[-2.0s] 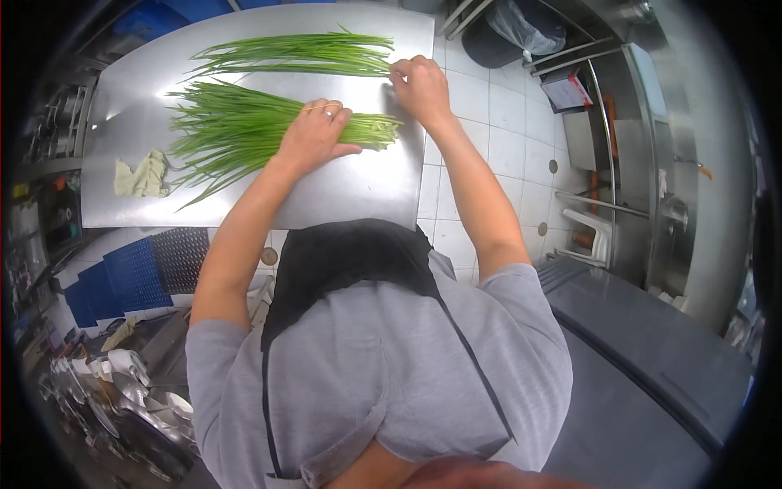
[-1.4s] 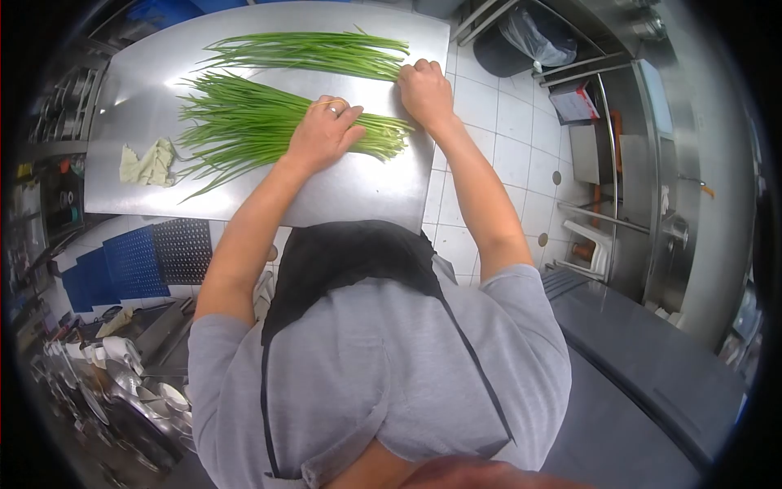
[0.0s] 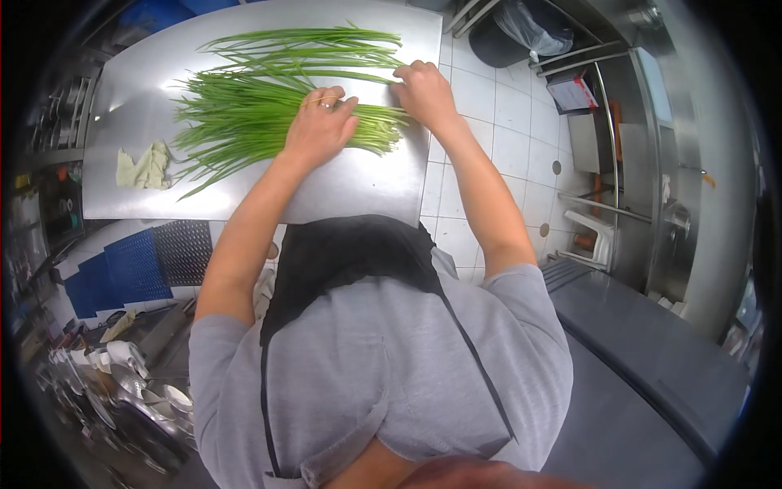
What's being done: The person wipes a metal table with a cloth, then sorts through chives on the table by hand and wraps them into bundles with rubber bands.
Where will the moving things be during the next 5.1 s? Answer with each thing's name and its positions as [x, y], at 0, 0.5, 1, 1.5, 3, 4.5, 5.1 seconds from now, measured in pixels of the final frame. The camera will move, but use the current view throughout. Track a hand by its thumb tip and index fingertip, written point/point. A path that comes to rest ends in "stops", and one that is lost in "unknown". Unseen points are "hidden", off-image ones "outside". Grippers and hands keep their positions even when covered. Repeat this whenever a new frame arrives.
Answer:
right hand: [400, 82]/[400, 81] [407, 73]/[406, 67] [404, 79]/[407, 78] [402, 86]/[396, 80] [373, 84]/[374, 83] [394, 91]/[392, 93] [394, 51]/[393, 50]

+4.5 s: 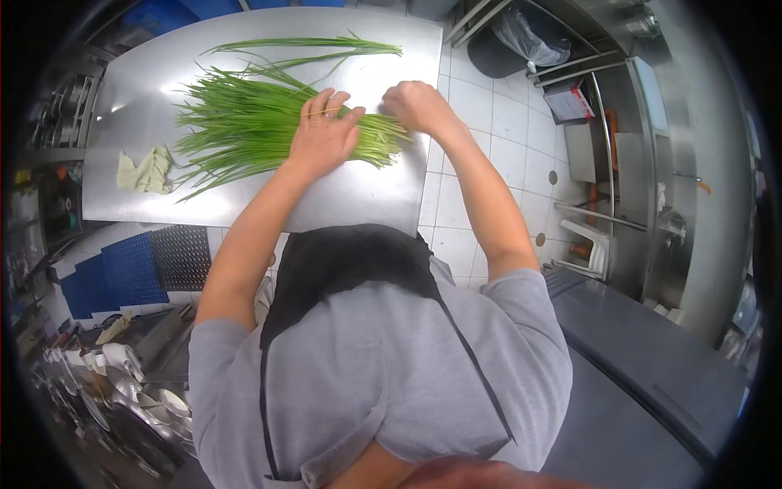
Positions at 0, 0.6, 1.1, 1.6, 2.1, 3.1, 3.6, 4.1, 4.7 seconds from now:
large bunch of green chives: [283, 125] [280, 125] [287, 123] [282, 124] [271, 130] [261, 132] [272, 123] [256, 110] [223, 111]
left hand: [352, 128]/[361, 107] [352, 128]/[359, 109] [351, 128]/[361, 103] [355, 140]/[355, 104] [331, 152]/[328, 115] [326, 139]/[324, 102] [321, 148]/[334, 148] [286, 99]/[279, 93] [238, 92]/[233, 82]
right hand: [394, 103]/[392, 104] [394, 63]/[394, 62] [391, 117]/[386, 115] [359, 158]/[368, 120] [358, 169]/[365, 112] [354, 131]/[353, 124] [356, 127]/[357, 115] [348, 158]/[346, 119] [431, 81]/[411, 77]

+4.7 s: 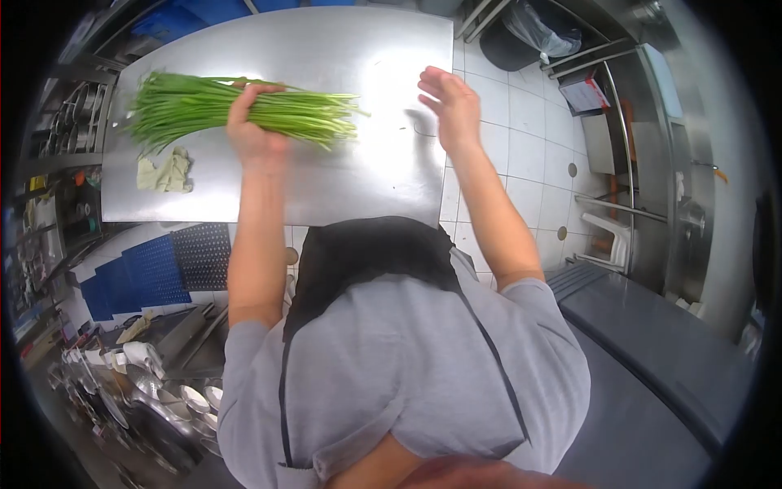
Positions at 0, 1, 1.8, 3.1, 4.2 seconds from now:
large bunch of green chives: [242, 109] [225, 62] [282, 71] [278, 100] [292, 109]
left hand: [256, 90]/[250, 81] [326, 91]/[314, 70] [330, 100]/[331, 66] [302, 101]/[308, 97] [303, 139]/[294, 131]
right hand: [446, 72]/[426, 70] [323, 148]/[318, 72] [335, 128]/[331, 99] [348, 152]/[339, 141] [355, 122]/[355, 93]

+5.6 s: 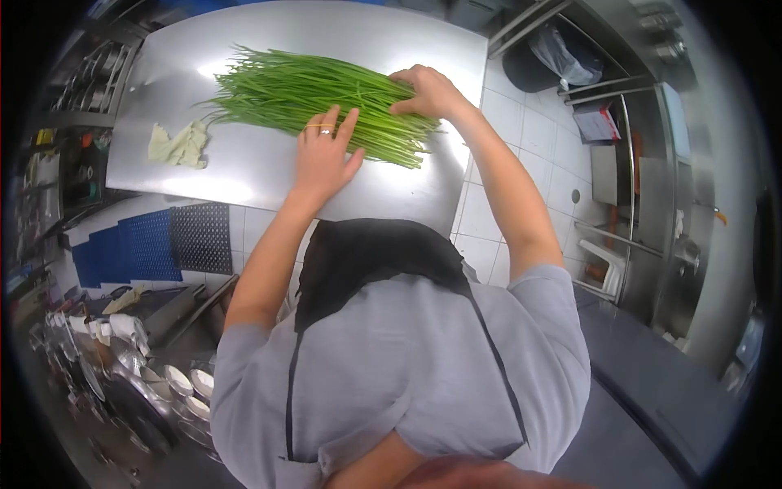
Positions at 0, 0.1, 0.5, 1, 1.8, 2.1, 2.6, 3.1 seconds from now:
large bunch of green chives: [330, 103] [328, 102] [315, 100] [307, 102] [316, 108] [317, 107] [319, 111] [279, 121]
left hand: [358, 147]/[355, 112] [357, 151]/[353, 116] [323, 140]/[306, 111] [294, 152]/[281, 134] [324, 170]/[326, 146] [318, 164]/[316, 159] [318, 160]/[317, 138] [319, 217]/[305, 161]
right hand: [400, 97]/[391, 80] [402, 94]/[394, 77] [347, 108]/[342, 84] [323, 96]/[319, 77] [390, 82]/[387, 72] [386, 169]/[388, 157] [410, 172]/[408, 164] [312, 198]/[312, 196]

